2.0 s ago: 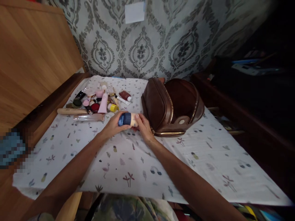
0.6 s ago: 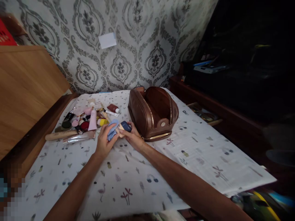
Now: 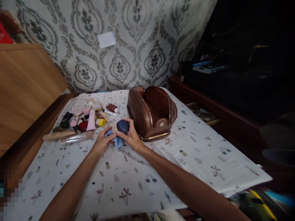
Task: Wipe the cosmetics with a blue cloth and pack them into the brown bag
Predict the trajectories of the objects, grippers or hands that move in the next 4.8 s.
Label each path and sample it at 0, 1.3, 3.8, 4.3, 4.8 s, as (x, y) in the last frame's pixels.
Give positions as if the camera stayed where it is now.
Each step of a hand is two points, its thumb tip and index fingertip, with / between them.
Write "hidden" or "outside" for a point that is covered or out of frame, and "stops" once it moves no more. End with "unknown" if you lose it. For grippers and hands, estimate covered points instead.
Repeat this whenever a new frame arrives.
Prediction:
blue cloth: (116, 139) (112, 135) (113, 135) (114, 133) (115, 131)
powder jar with navy lid: (121, 127) (119, 122) (121, 118) stops
left hand: (117, 133)/(116, 128) (112, 138)/(115, 130) (112, 137)/(115, 130) (116, 128)/(116, 126) (113, 134)/(115, 132)
right hand: (116, 132)/(123, 121) (117, 126)/(117, 117) (93, 134)/(88, 137) (88, 136)/(86, 137) (74, 142)/(82, 137)

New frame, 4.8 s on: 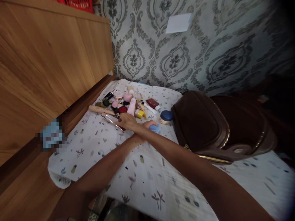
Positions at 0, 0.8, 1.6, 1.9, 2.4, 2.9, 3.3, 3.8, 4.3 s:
blue cloth: (154, 128) (152, 135) (154, 131) (151, 127) (156, 127) (147, 120) (149, 124) (147, 122) hidden
dark red bottle with white cap: (153, 104) (153, 104) (148, 103) (146, 103) (160, 131) (155, 130) (158, 130) (157, 131) (155, 133)
left hand: (151, 131)/(154, 129) (152, 132)/(156, 128) (152, 132)/(158, 127) (149, 128)/(153, 122) (151, 130)/(159, 127) (143, 125)/(150, 122) (144, 128)/(151, 126) (145, 125)/(151, 122) (149, 123)/(147, 125)
right hand: (114, 122)/(119, 120) (128, 112)/(132, 112) unknown

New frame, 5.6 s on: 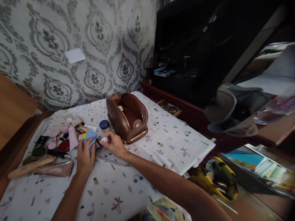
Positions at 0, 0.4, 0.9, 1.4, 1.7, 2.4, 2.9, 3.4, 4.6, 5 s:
blue cloth: (90, 138) (91, 136) (98, 138) (87, 139) (94, 139) (84, 147) (83, 156) (87, 146) (89, 145) (93, 152)
left hand: (95, 145)/(95, 138) (92, 144)/(94, 137) (96, 147)/(99, 139) (87, 146)/(90, 138) (93, 147)/(97, 140) (84, 155)/(88, 146) (80, 168)/(87, 158) (85, 156)/(93, 147) (98, 149)/(95, 141) (100, 150)/(92, 150)
right hand: (99, 142)/(105, 140) (102, 141)/(100, 138) (102, 140)/(103, 140) (101, 143)/(99, 138) (100, 140)/(104, 140) (101, 139)/(104, 139) (104, 140)/(103, 140) (105, 141)/(105, 140) stops

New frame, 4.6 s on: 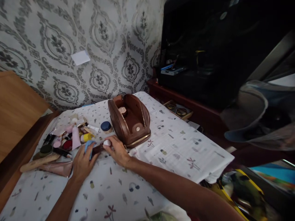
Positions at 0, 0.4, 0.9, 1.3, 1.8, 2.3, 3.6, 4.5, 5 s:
blue cloth: (88, 146) (92, 153) (92, 154) (91, 154) (111, 124) (111, 124) (113, 127) stops
dark red bottle with white cap: (100, 147) (101, 148) (97, 144) (94, 140) (121, 97) (130, 102) hidden hidden hidden
left hand: (97, 151)/(95, 143) (99, 152)/(93, 151) (88, 146)/(92, 139) (84, 140)/(91, 132) (112, 116)/(114, 110) (114, 122)/(117, 115) stops
right hand: (104, 146)/(103, 141) (105, 144)/(104, 142) (103, 146)/(103, 143) (99, 143)/(102, 136) (124, 95)/(126, 93) (131, 101)/(130, 100) (126, 103)/(123, 101) (125, 101)/(121, 102) (126, 102)/(123, 101)

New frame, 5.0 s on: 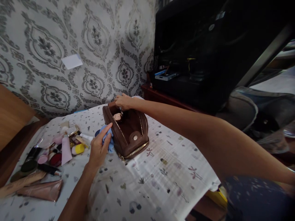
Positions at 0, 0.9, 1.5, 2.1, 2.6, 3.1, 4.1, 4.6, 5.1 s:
blue cloth: (108, 138) (107, 135) (107, 153) (69, 151) (71, 129) (70, 136) (74, 146) (76, 155) (91, 183)
gold and black square compact: (73, 131) (73, 131) (73, 131) (73, 131) hidden hidden hidden (83, 142) (94, 166)
left hand: (110, 133)/(112, 125) (109, 133)/(111, 125) (109, 153)/(108, 145) (66, 150)/(65, 151) (69, 131)/(69, 125) (77, 134)/(78, 127) unknown
right hand: (121, 108)/(119, 107) (125, 99)/(130, 105) (145, 128)/(149, 132) (98, 184)/(107, 190) (97, 182)/(107, 190) (99, 190)/(108, 192) (100, 189)/(109, 190) (103, 180)/(100, 174) (106, 174)/(99, 163)

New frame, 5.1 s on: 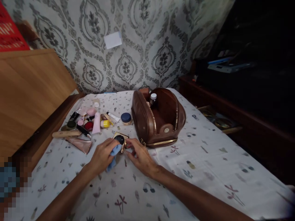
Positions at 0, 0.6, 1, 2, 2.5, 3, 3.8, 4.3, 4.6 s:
blue cloth: (114, 153) (116, 137) (109, 137) (89, 120) (87, 119) (89, 130) (96, 163) stops
gold and black square compact: (120, 141) (119, 142) (114, 144) (120, 135) stops
pink makeup sponge in clear case: (92, 112) (92, 112) (92, 112) (93, 113) (92, 113) (91, 120) (107, 150) (109, 150) (106, 150)
left hand: (112, 148)/(121, 148) (117, 136)/(120, 132) (108, 134)/(113, 127) (91, 116)/(96, 108) (88, 118)/(93, 110) (90, 128)/(91, 117) (105, 159)/(105, 145) (106, 164)/(104, 144) (98, 167)/(101, 154)
right hand: (127, 152)/(123, 141) (127, 149)/(124, 139) (117, 147)/(116, 137) (119, 140)/(119, 131) (119, 140)/(118, 132) (118, 141)/(117, 133) (111, 160)/(107, 142) (111, 159)/(110, 144) (111, 159)/(109, 144)

